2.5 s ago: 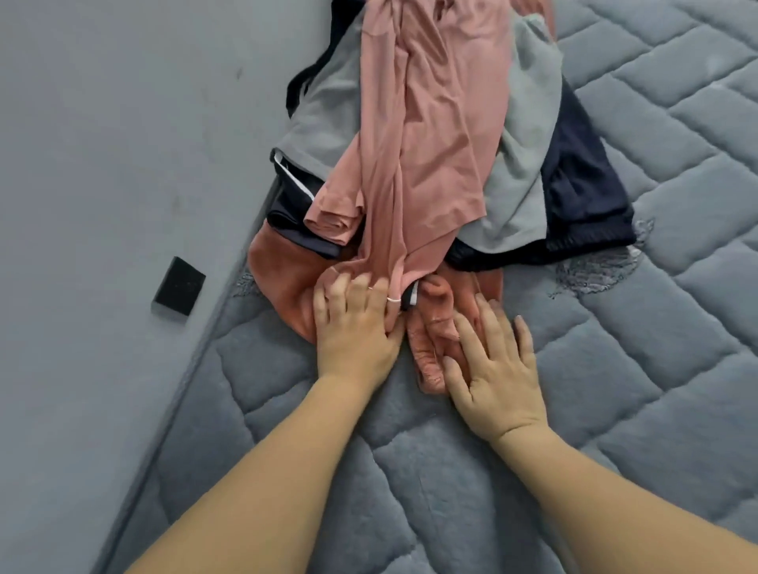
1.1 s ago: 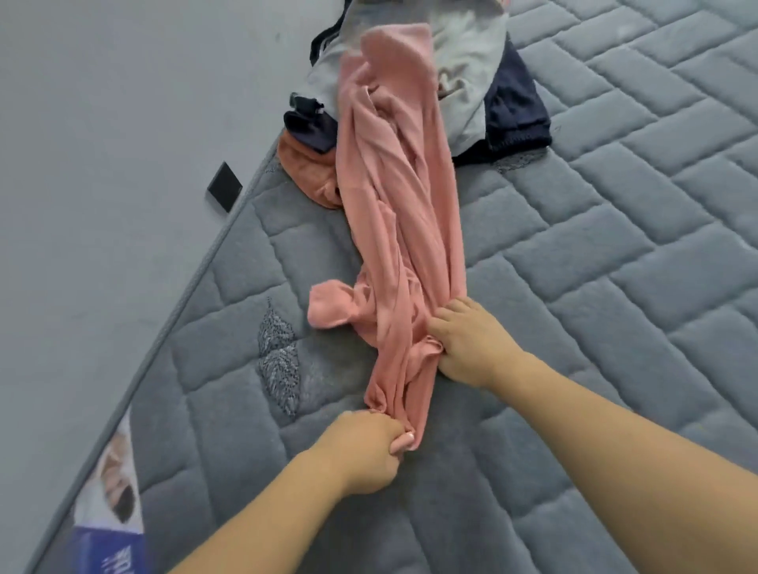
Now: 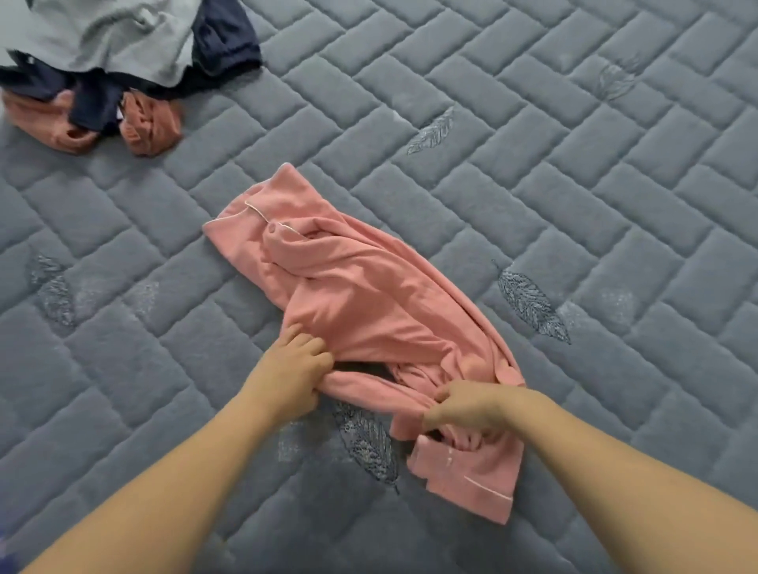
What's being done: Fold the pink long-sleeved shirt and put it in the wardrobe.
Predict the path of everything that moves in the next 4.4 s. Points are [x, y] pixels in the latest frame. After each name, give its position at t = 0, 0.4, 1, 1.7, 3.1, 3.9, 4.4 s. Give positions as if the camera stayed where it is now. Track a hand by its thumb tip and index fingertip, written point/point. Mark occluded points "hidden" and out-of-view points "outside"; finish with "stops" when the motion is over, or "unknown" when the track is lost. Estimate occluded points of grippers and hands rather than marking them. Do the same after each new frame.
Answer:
pink long-sleeved shirt: [379, 314] [323, 326] [301, 361] [311, 355] [407, 215] [401, 252] [392, 215]
left hand: [294, 403]/[309, 387] [279, 376]/[278, 352] [289, 439]/[268, 434] [264, 223]/[254, 218] [375, 152]/[360, 158] [353, 178]/[340, 201] [314, 194]/[311, 198]
right hand: [418, 423]/[432, 422] [401, 402]/[402, 326] [420, 450]/[443, 441] [397, 250]/[395, 243] [435, 173]/[449, 146] [379, 160]/[383, 135] [378, 166]/[387, 140]

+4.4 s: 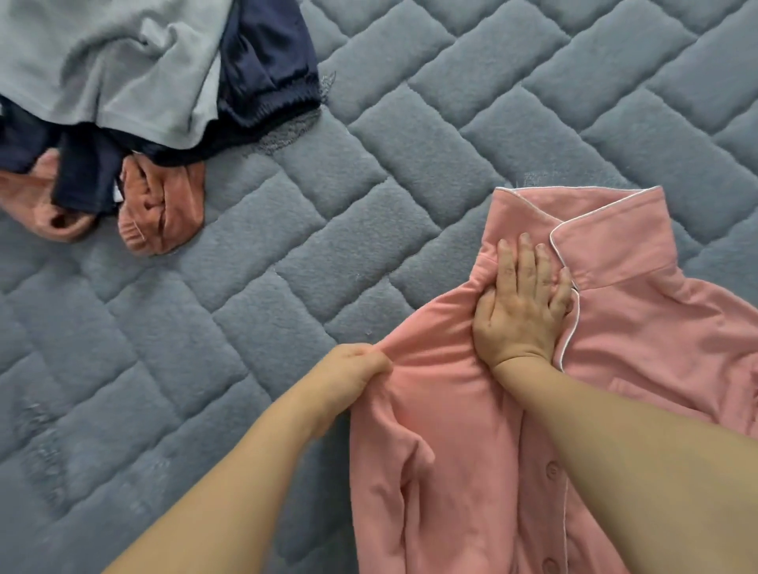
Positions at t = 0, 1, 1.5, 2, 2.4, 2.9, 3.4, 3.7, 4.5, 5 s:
pink long-sleeved shirt: [539, 473] [505, 510] [394, 520] outside [283, 545] [338, 457] [439, 549] [507, 530] [532, 494] [522, 464]
left hand: [396, 372]/[390, 376] [296, 445]/[274, 434] [137, 424]/[169, 431] outside/[70, 541] outside outside [205, 477]/[173, 412] [268, 508]/[268, 437] [635, 476]/[626, 385] [622, 469]/[616, 371]
right hand: [491, 291]/[509, 245] [353, 337]/[380, 292] [345, 338]/[372, 300] [145, 473]/[226, 458] [170, 397]/[203, 389] [168, 398]/[184, 334] [362, 396]/[407, 344] [367, 395]/[404, 342] [737, 469]/outside outside

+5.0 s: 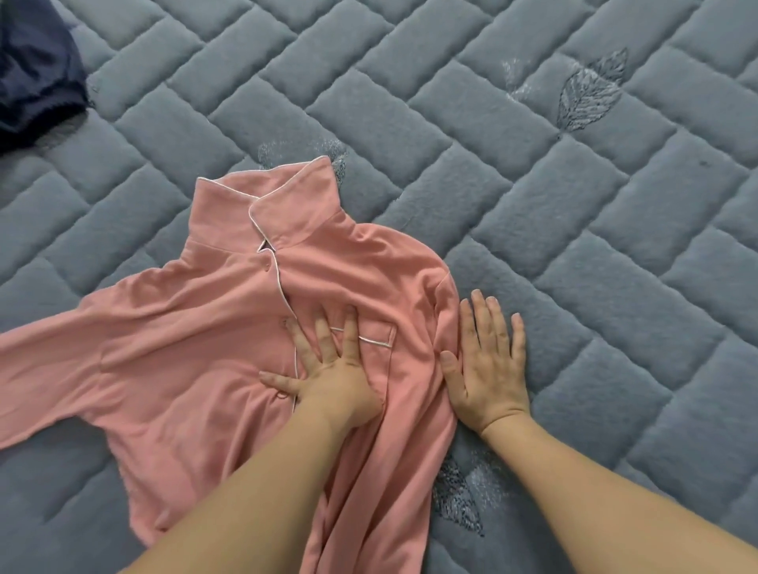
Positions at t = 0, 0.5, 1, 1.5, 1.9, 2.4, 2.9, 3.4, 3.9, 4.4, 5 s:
pink long-sleeved shirt: [261, 396] [285, 425] [360, 494] [410, 517] [471, 535] [572, 490] [335, 498] [267, 510] [246, 532] [255, 521] outside
left hand: [358, 390]/[340, 304] [412, 438]/[388, 395] [636, 510]/[595, 504] [629, 434]/[617, 420] [664, 346]/[647, 355] [727, 305]/[718, 289] [496, 460]/[466, 403] outside outside outside outside
right hand: [445, 348]/[468, 306] [453, 361]/[466, 362] [593, 328]/[615, 320] [725, 423]/[725, 424] outside outside [668, 494]/[643, 465] outside outside outside outside

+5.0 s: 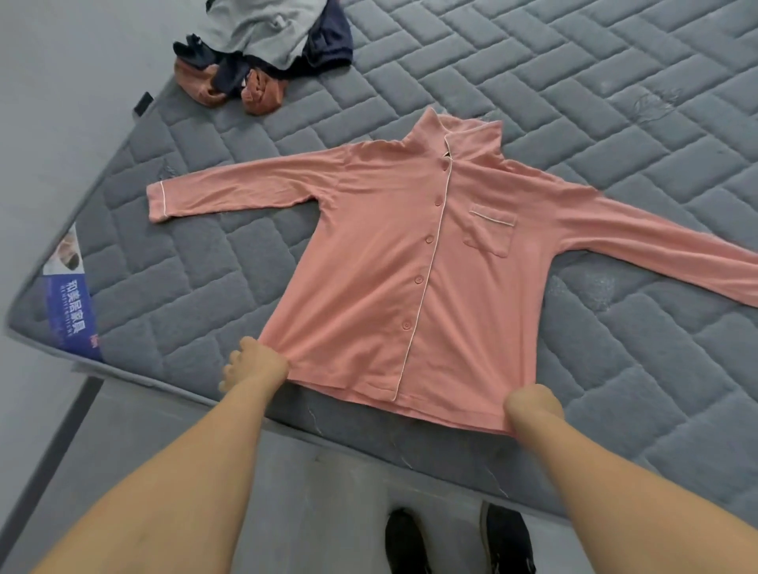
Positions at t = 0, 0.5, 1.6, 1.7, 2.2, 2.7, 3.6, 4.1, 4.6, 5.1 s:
pink long-sleeved shirt: [426, 266] [429, 260] [437, 195] [436, 196] [436, 226] [391, 233] [391, 222] [425, 244] [453, 233] [454, 225]
left hand: [264, 363]/[246, 354] [377, 288]/[373, 253] [433, 146]/[430, 127] [434, 144]/[432, 128] [424, 130]/[430, 125] [316, 182]/[313, 167] [267, 126]/[267, 131] [505, 227]/[507, 206] [548, 204]/[551, 197] [530, 224]/[560, 203]
right hand: [523, 407]/[527, 410] [451, 310]/[468, 282] [483, 141]/[492, 141] [483, 142]/[492, 141] [495, 142]/[496, 129] [390, 172]/[397, 163] [400, 188]/[412, 175] [622, 244]/[616, 244] [702, 247]/[692, 261] [734, 209]/[716, 209]

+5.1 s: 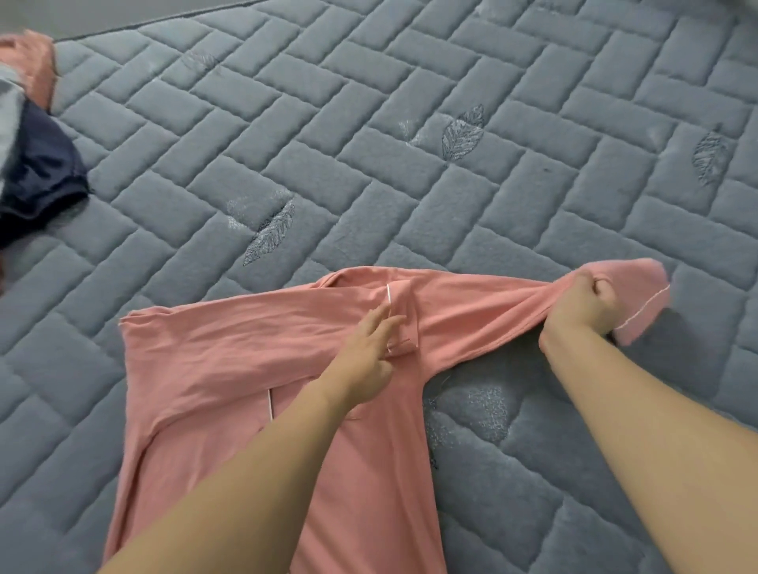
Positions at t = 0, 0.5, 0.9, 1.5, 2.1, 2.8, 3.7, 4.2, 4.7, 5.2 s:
pink long-sleeved shirt: [272, 426] [260, 449] [273, 443] [262, 430] [254, 409] [261, 401] [273, 519] [223, 544] [251, 386] [267, 385]
left hand: [376, 362]/[402, 314] [139, 303]/[174, 337] [196, 321]/[138, 307] [121, 386]/[113, 378] [169, 337]/[152, 309] [226, 360]/[189, 310] outside outside [91, 329]/[107, 338] [177, 353]/[127, 349]
right hand: [587, 274]/[568, 276] [264, 415]/[261, 373] [322, 333]/[337, 293] [301, 285]/[314, 279] [268, 298]/[286, 280] [277, 297]/[288, 277] [379, 537]/[448, 515] [406, 536]/[388, 551] [401, 268]/[420, 265] [186, 315]/[211, 290]

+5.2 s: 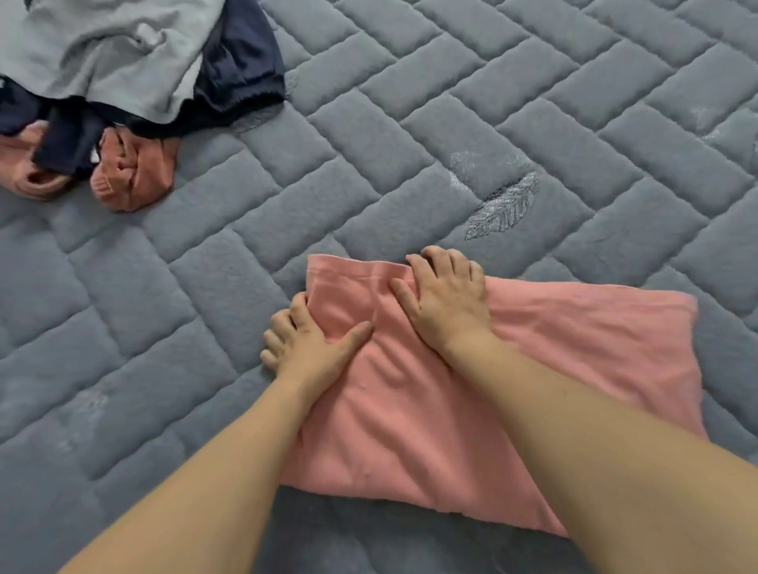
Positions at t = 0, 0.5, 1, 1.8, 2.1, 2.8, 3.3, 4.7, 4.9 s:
pink long-sleeved shirt: [474, 396] [448, 401] [211, 350] outside [318, 543] [301, 429] [297, 424] hidden hidden
left hand: [369, 321]/[300, 296] [332, 364]/[318, 344] [19, 352]/[48, 334] outside outside [195, 435]/[189, 420] [212, 423]/[187, 409] unknown
right hand: [396, 281]/[414, 256] [322, 298]/[355, 280] [79, 96]/[97, 113] [485, 441]/[496, 462] [420, 373]/[449, 409] [308, 285]/[328, 303] [302, 280]/[326, 295] unknown

